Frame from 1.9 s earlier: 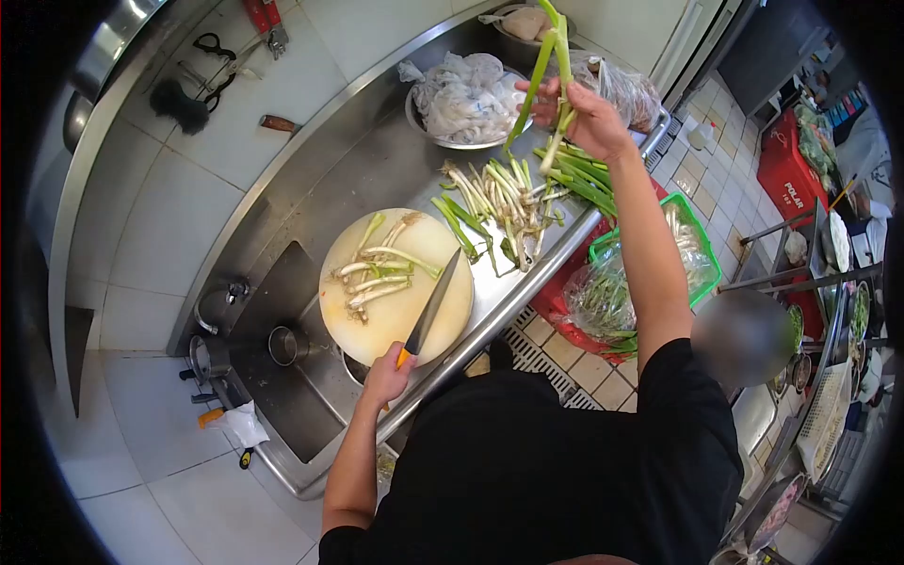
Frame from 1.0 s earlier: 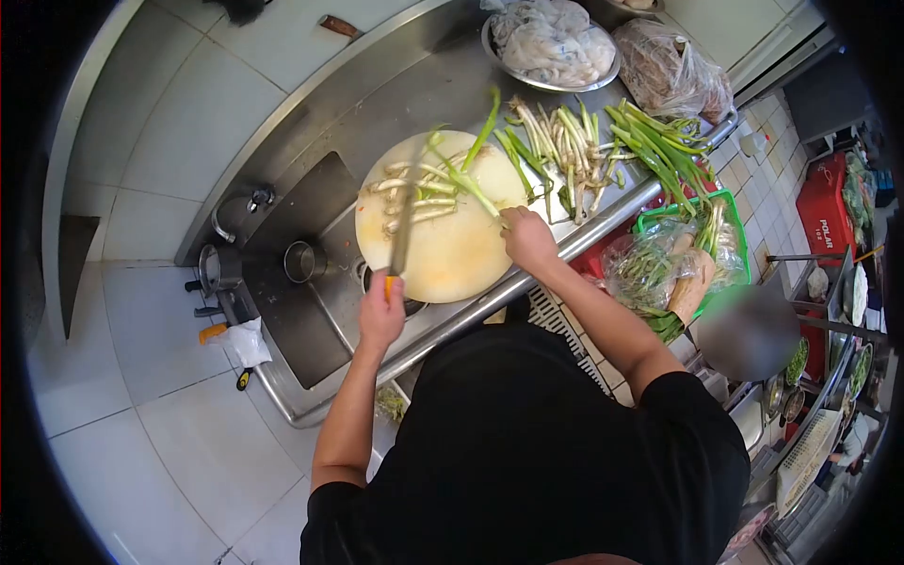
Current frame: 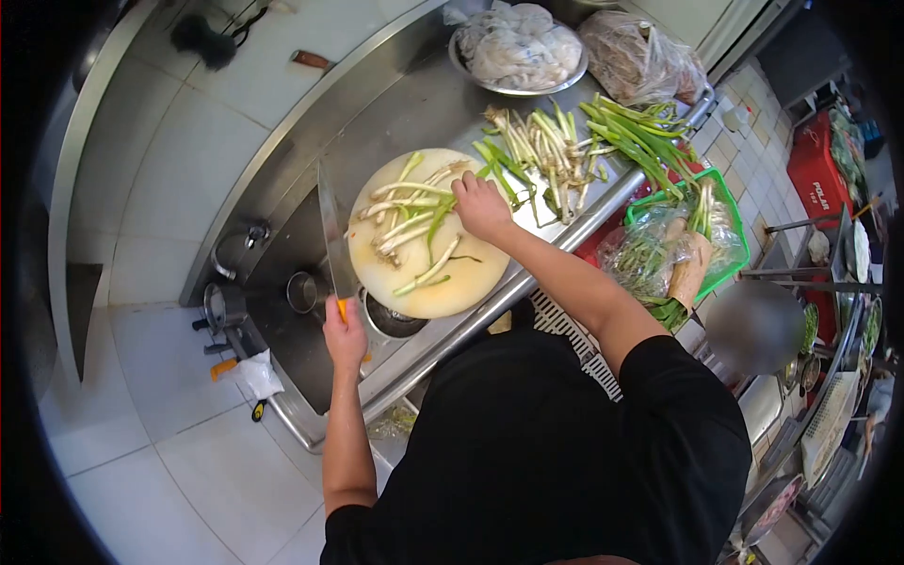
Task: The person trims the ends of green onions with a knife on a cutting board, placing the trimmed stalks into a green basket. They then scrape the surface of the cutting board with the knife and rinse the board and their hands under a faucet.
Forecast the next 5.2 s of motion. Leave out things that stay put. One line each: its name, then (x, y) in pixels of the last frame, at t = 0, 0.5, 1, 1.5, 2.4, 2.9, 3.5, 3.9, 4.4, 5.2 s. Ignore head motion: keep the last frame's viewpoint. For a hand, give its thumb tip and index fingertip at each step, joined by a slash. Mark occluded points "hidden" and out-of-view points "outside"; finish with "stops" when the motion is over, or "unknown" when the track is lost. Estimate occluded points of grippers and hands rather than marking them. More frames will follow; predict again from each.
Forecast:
orange-handled knife: (336, 254) (337, 276) (436, 284) (412, 269) (407, 269) (416, 270) (455, 275) (454, 276) (466, 270) (423, 276)
single green onion: (441, 215) (620, 103) hidden hidden hidden hidden hidden hidden hidden hidden
few whole green onions: hidden hidden (622, 118) (614, 88) (508, 211) (501, 235) (519, 246) (518, 246) (530, 251) (601, 149)
left hand: (355, 300)/(350, 299) (361, 325)/(364, 334) (426, 335)/(421, 327) (413, 324)/(411, 322) (407, 314)/(398, 310) (416, 321)/(406, 314) (438, 330)/(427, 327) (437, 329)/(426, 325) (446, 322)/(433, 320) (426, 326)/(417, 319)
right hand: (461, 209)/(464, 186) (625, 99)/(632, 85) (593, 110)/(592, 94) (643, 34)/(604, 38) (516, 232)/(518, 194) (523, 233)/(525, 222) (595, 130)/(593, 135) (525, 269)/(545, 250) (536, 263)/(545, 258) (513, 197)/(532, 175)

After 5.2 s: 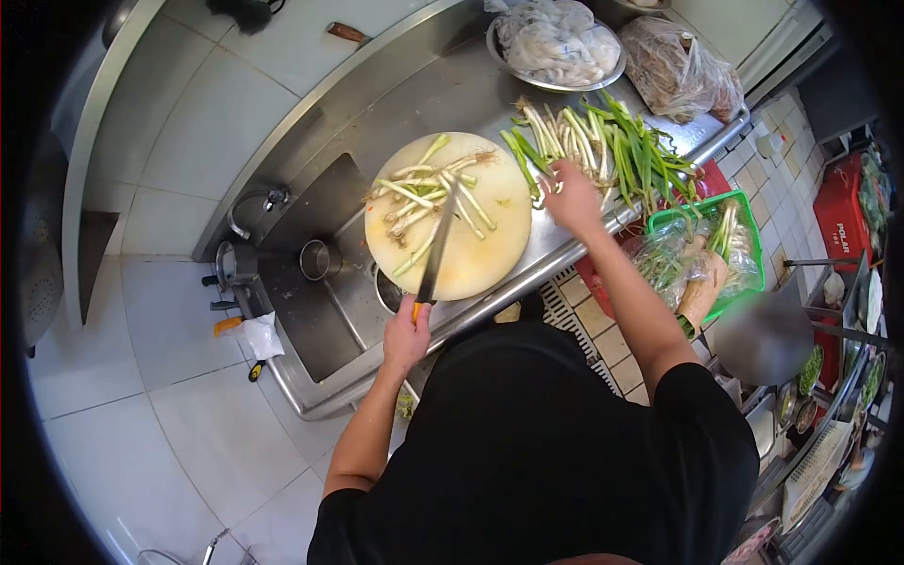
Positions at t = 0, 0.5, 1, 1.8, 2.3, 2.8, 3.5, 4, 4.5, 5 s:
orange-handled knife: (435, 257) (381, 250) (422, 266) (380, 263) (376, 261) (429, 227) (399, 281) (421, 270) (431, 269) (438, 287)
pile of green onion root ends: (568, 144) (568, 144) (540, 139) (456, 101) stops
bunch of trimmed green stalks: (647, 155) (647, 155) (647, 155) (647, 155) (647, 155) (643, 160) (649, 156) (625, 181) (598, 187) (631, 206)
left hand: (431, 307)/(423, 299) (388, 307)/(384, 306) (416, 322)/(411, 318) (373, 313)/(371, 312) (384, 312)/(385, 316) (423, 287)/(419, 287) (411, 336)/(409, 340) (427, 325)/(426, 327) (432, 327)/(431, 328) (432, 341)/(431, 344)
right hand: (534, 189)/(556, 170) (501, 152)/(515, 135) (532, 159)/(561, 127) (480, 144)/(474, 130) (552, 122)/(553, 109) (616, 159)/(659, 130) (557, 154)/(599, 107) (588, 204)/(618, 144) (568, 197)/(615, 168) (627, 183)/(632, 183)

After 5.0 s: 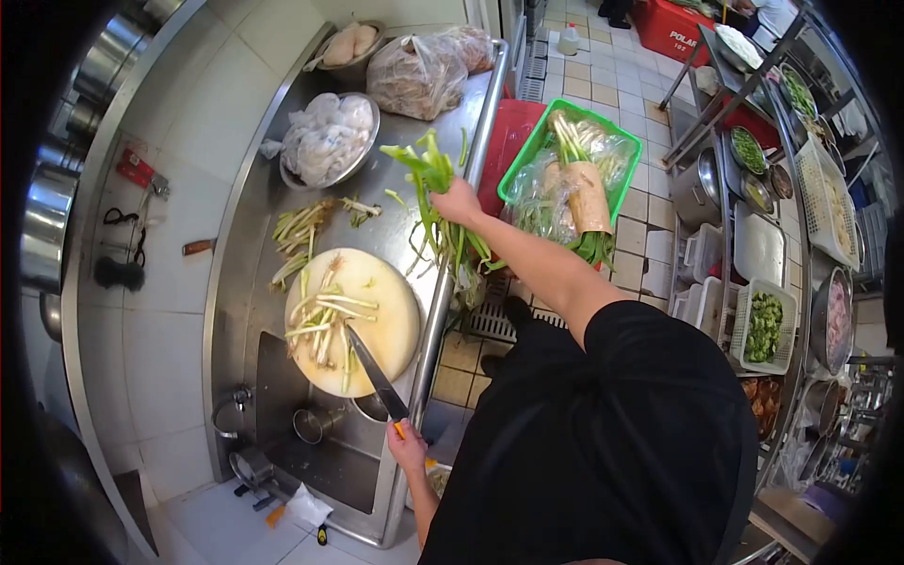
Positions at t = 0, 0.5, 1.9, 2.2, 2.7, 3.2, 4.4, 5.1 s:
orange-handled knife: (377, 379) (367, 341) (454, 419) (452, 428) (468, 446) (473, 490) (390, 427) (391, 280)
bunch of trimmed green stalks: (449, 205) (596, 130) (602, 162) stops
green onion scraps: (360, 210) (360, 210) (355, 221) (412, 243) (417, 249) (428, 257) hidden hidden
left hand: (405, 419)/(407, 422) (398, 378)/(401, 383) (500, 438)/(507, 444) (499, 439)/(506, 444) (508, 448)/(516, 449) (508, 487)/(516, 486) (424, 456)/(423, 458) (388, 336)/(380, 310)
right hand: (434, 193)/(443, 188) (591, 119)/(597, 117) (363, 224)/(350, 216) (415, 251)/(396, 243) (428, 232)/(419, 228) (433, 248)/(431, 245) (426, 294)/(425, 286) (586, 239)/(596, 233)

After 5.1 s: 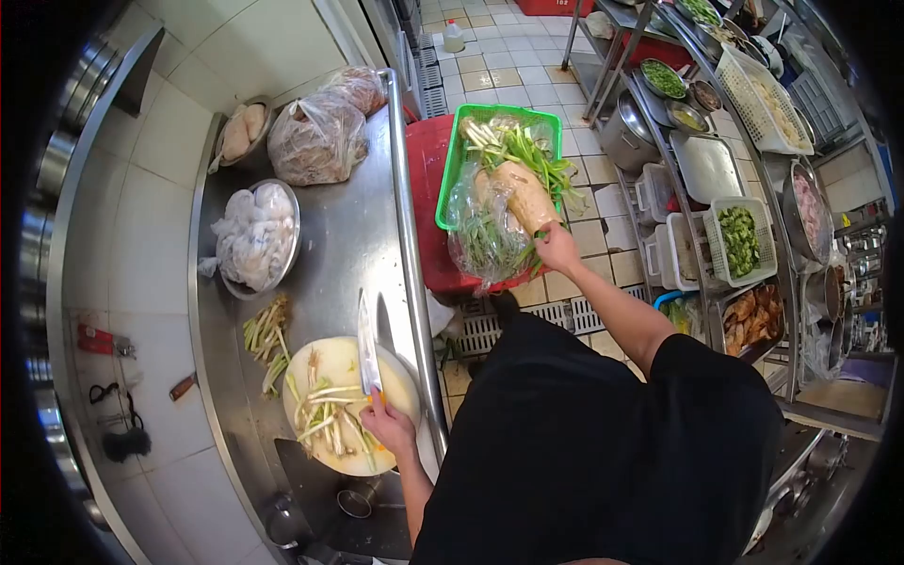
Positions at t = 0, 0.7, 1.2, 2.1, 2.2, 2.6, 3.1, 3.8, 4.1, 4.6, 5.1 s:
orange-handled knife: (370, 356) (356, 366) (357, 373) stops
paper-wrapped green onion bundle: (524, 195) (508, 197) (509, 202) (484, 122) (470, 124) (424, 167) (409, 189) (383, 282) (364, 372) (393, 398) (427, 439)
white green onion piece: hidden hidden hidden hidden hidden hidden hidden hidden (461, 163) (279, 266) (318, 335)
left hand: (391, 408)/(372, 388) (385, 412)/(367, 397) (384, 409)/(370, 403) (390, 306)/(362, 305) (424, 229)/(384, 225) (410, 138)/(372, 136) (375, 176)/(358, 176) (335, 295)/(317, 282) (321, 424)/(306, 407) (362, 454)/(345, 444) (403, 509)/(386, 494)
right hand: (539, 241)/(546, 230) (488, 172)/(502, 148) (482, 160)/(507, 148) (468, 78)/(426, 79) (457, 84)/(411, 88) (361, 153)/(341, 119) (382, 133)/(374, 143) (504, 183)/(498, 177) (479, 157)/(479, 153) (317, 159)/(313, 155) (430, 214)/(423, 202)

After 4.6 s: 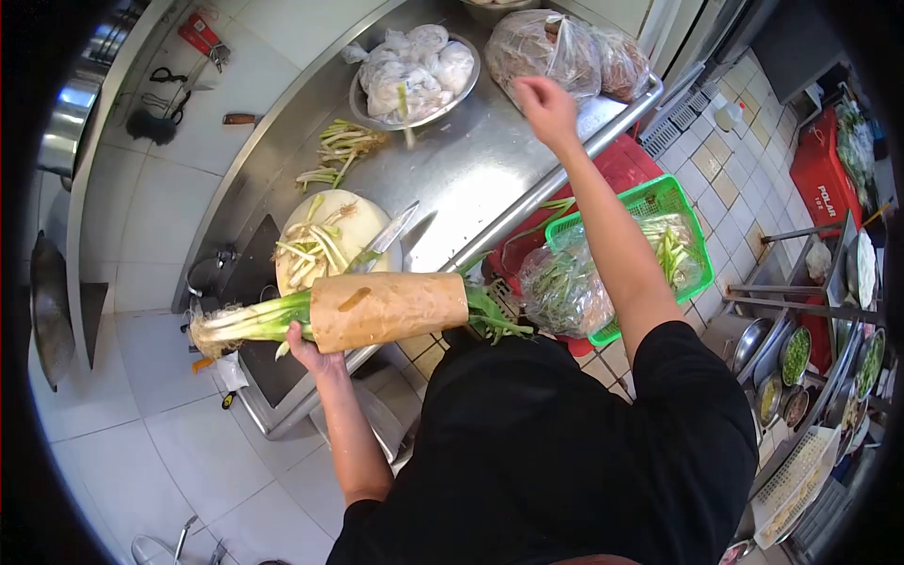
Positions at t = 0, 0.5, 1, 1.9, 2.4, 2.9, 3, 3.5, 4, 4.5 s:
orange-handled knife: (379, 243) (379, 243) (379, 243) (379, 243) (379, 243) (371, 274) (351, 280) (298, 277) (349, 276) (360, 253)
paper-wrapped green onion bundle: (360, 311) (343, 375) (325, 371) (412, 248) (439, 229) (414, 206) (406, 213) (417, 242) (417, 243) (424, 245)
white green onion piece: (405, 116) (374, 197) stops
left hand: (295, 324)/(297, 297) (279, 380)/(284, 353) (271, 371)/(281, 350) (350, 245)/(354, 222) (388, 269)/(364, 242) (361, 313)/(358, 305) (343, 315)/(341, 308) (301, 318)/(298, 316) (346, 326)/(335, 323) (358, 297)/(347, 291)
right hand: (520, 88)/(521, 79) (555, 210)/(562, 195) (549, 191)/(546, 191) (589, 238)/(606, 182) (445, 259)/(438, 211) (431, 229)/(423, 175) (423, 235)/(415, 180) (428, 260)/(418, 217) (420, 256)/(412, 224) (426, 263)/(421, 237)

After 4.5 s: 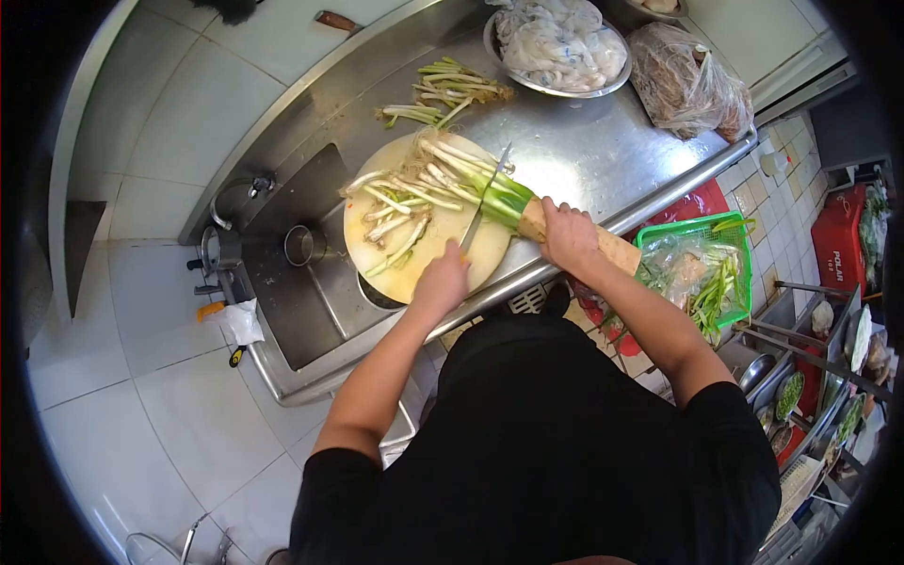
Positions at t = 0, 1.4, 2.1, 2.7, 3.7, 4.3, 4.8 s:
orange-handled knife: (477, 215) (458, 238) (363, 335) (368, 235) (412, 198) (410, 208) (410, 208)
paper-wrapped green onion bundle: (551, 223) (705, 277) (699, 282) stops
heap of white onion ends: (395, 205) (395, 205) (407, 197) (409, 152) (404, 98) stops
green onion leaf: hidden (538, 217) (538, 217) hidden (563, 197) (323, 266) hidden
left hand: (470, 265)/(454, 256) (455, 297)/(441, 282) (360, 365)/(363, 369) (366, 244)/(371, 250) (393, 252)/(391, 225) (345, 270)/(356, 273) (320, 427)/(312, 450)
right hand: (553, 243)/(554, 214) (701, 262)/(719, 241) (444, 222)/(446, 141) (419, 190)/(435, 133) (566, 211)/(571, 211) (469, 275)/(460, 265) (696, 283)/(711, 275)

